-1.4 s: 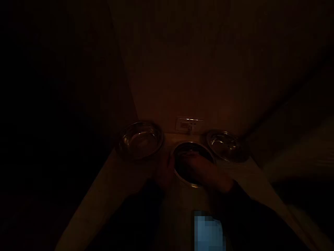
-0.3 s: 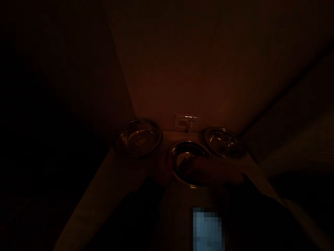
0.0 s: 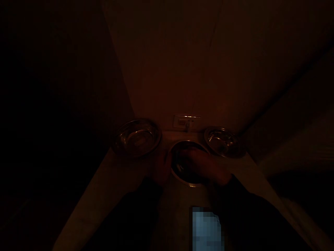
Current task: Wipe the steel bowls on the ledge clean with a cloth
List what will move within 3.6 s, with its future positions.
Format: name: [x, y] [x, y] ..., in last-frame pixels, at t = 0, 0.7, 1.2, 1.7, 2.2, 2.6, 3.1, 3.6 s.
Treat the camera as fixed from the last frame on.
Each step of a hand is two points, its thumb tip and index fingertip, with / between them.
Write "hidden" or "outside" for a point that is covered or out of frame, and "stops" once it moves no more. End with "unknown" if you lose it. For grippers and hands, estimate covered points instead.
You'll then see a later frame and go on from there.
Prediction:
dark wiping cloth: [186, 160] [183, 166] [183, 161] [186, 161] [187, 162] [186, 162] [182, 168] [186, 161]
right hand: [185, 161]/[177, 159] [185, 171]/[178, 175] [184, 164]/[177, 165] [187, 160]/[180, 158] [187, 162]/[183, 163] [186, 161]/[181, 159] [184, 175]/[178, 180] [185, 158]/[180, 156]

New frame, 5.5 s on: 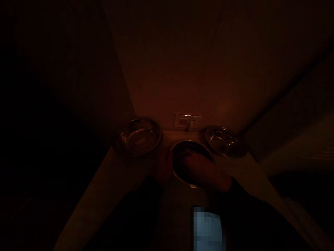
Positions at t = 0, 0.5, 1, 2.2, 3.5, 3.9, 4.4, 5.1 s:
dark wiping cloth: [183, 164] [185, 163] hidden [190, 162] [190, 161] [190, 160] [181, 162] [182, 164]

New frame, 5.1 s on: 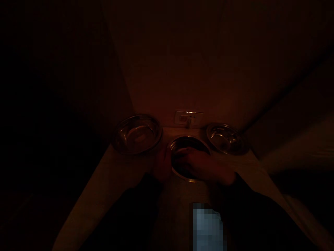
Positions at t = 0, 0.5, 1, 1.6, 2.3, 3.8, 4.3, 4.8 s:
dark wiping cloth: [182, 161] [185, 155] [186, 165] [189, 157] hidden [183, 161] stops
right hand: [184, 165]/[174, 166] [184, 157]/[179, 156] [190, 171]/[183, 177] [186, 153]/[182, 153] unknown

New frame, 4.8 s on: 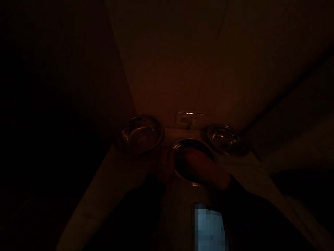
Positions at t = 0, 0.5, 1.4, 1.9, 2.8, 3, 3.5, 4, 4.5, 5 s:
dark wiping cloth: [184, 163] [184, 163] [186, 168] [184, 164] [183, 165] [183, 165] [184, 164] [185, 162] [183, 164] [192, 161]
right hand: [184, 162]/[179, 162] [184, 164]/[177, 163] [187, 171]/[181, 174] [184, 166]/[177, 166] [182, 167]/[178, 167] [183, 162]/[178, 162] unknown

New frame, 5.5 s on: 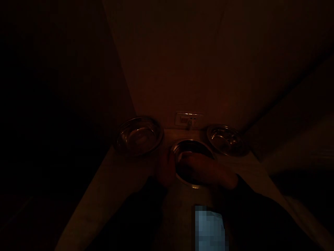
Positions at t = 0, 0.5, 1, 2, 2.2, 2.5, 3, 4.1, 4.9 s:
dark wiping cloth: [185, 167] [191, 166] [192, 162] [191, 160] [185, 163] [185, 169] [194, 165] [190, 168] [190, 167]
right hand: [184, 168]/[179, 169] [193, 166]/[190, 167] [193, 155]/[189, 155] [192, 155]/[189, 155] [184, 160]/[178, 158] [185, 171]/[181, 173] [195, 158]/[193, 159] [190, 170]/[188, 171] [191, 169]/[190, 171]

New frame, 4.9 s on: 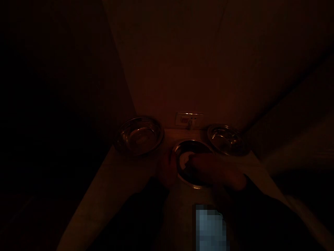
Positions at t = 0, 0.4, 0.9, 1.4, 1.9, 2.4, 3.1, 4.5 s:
right hand: [192, 169]/[191, 171] [188, 161]/[182, 160] [189, 169]/[184, 169] [195, 164]/[194, 166] [192, 156]/[188, 156] [185, 166]/[178, 164] [184, 163]/[178, 160] [186, 163]/[180, 161]

